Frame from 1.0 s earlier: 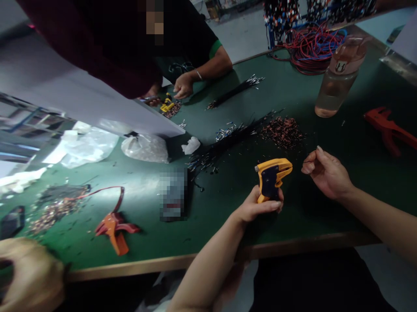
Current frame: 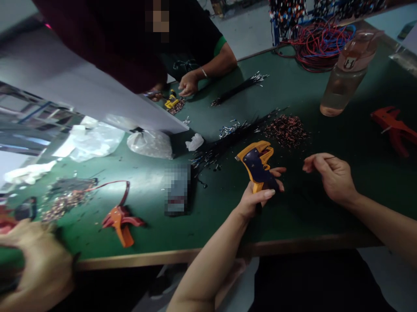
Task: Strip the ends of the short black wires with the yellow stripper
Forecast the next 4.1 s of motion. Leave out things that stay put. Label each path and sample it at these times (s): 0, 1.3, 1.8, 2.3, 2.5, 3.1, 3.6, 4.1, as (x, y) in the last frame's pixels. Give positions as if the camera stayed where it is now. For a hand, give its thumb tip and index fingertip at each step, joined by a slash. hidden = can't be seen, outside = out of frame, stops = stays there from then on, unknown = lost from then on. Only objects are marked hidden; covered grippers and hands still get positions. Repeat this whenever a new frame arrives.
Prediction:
yellow and navy wire stripper: (258, 168) (264, 167) (264, 169) (261, 165) (257, 163) (272, 175) (273, 178) (272, 180)
short black wire: (323, 158) (329, 187) (329, 188) (328, 188) (326, 172) (320, 155) (316, 156) (315, 157)
left hand: (274, 194)/(277, 176) (280, 193)/(280, 176) (281, 192)/(278, 180) (277, 183)/(271, 185) (272, 186)/(274, 177) (278, 207)/(288, 189) (280, 208)/(288, 193) (281, 208)/(283, 200)
right hand: (313, 155)/(303, 164) (304, 185)/(289, 185) (301, 185)/(288, 185) (303, 185)/(289, 187) (318, 166)/(304, 171) (323, 144)/(315, 155) (315, 149)/(308, 160) (315, 149)/(311, 160)

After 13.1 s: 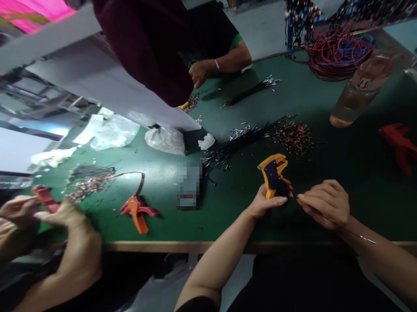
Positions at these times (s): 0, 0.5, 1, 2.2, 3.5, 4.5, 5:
yellow and navy wire stripper: (273, 176) (272, 176) (271, 176) (279, 184) stops
short black wire: (334, 222) (332, 220) (333, 223) (329, 168) (333, 167) (345, 197) (339, 225)
left hand: (286, 202)/(288, 184) (285, 199)/(287, 186) (287, 195)/(283, 193) (281, 213)/(292, 197) (292, 201)/(282, 206) (282, 212)/(295, 192) (289, 211)/(293, 193)
right hand: (301, 202)/(295, 202) (301, 201)/(297, 200) (302, 202)/(298, 203) (325, 166)/(323, 172) (323, 167)/(319, 173) (311, 193)/(307, 196) (303, 205)/(298, 208)

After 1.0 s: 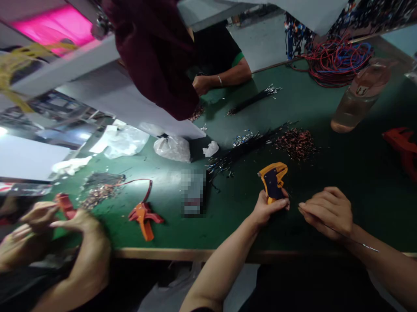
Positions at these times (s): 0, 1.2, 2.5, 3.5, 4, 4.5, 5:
yellow and navy wire stripper: (272, 183) (281, 190) (282, 187) (279, 188) (279, 188) (278, 188) (283, 189)
short black wire: (336, 231) (331, 174) (334, 173) (347, 205) (342, 234) (341, 237) (348, 238)
left hand: (288, 202)/(285, 199) (284, 220)/(295, 204) (294, 208)/(285, 213) (284, 220)/(297, 198) (291, 218)/(295, 200) (293, 213)/(289, 205) (298, 210)/(288, 208)
right hand: (304, 209)/(300, 210) (326, 172)/(324, 178) (324, 173)/(321, 179) (313, 200)/(309, 203) (305, 212)/(300, 216) (305, 215)/(303, 220) (310, 216)/(307, 221)

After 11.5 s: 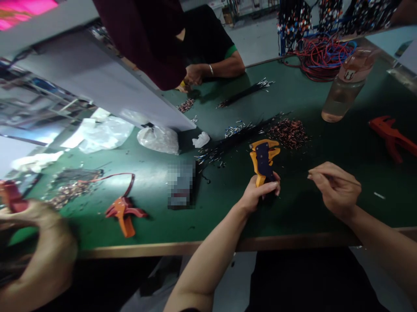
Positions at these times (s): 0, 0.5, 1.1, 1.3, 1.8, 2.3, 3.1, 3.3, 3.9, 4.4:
yellow and navy wire stripper: (263, 161) (279, 174) (278, 176) (278, 176) (276, 171) (256, 162) (272, 167) stops
short black wire: (343, 179) (331, 157) (323, 159) (323, 158) (324, 158) (335, 160) (336, 190) (334, 197) (329, 202) (328, 202)
left hand: (279, 184)/(278, 182) (282, 207)/(293, 191) (286, 205)/(290, 194) (287, 203)/(288, 196) (288, 193)/(279, 198) (273, 188)/(279, 174) (285, 195)/(287, 175) (287, 196)/(289, 178) (288, 192)/(283, 185) (290, 190)/(279, 194)
right hand: (311, 173)/(306, 177) (319, 154)/(317, 160) (315, 155)/(313, 163) (316, 155)/(313, 163) (315, 155)/(314, 162) (310, 158)/(310, 165) (304, 177)/(301, 182) (300, 181)/(298, 186) (298, 184)/(296, 188) (298, 186)/(296, 189)

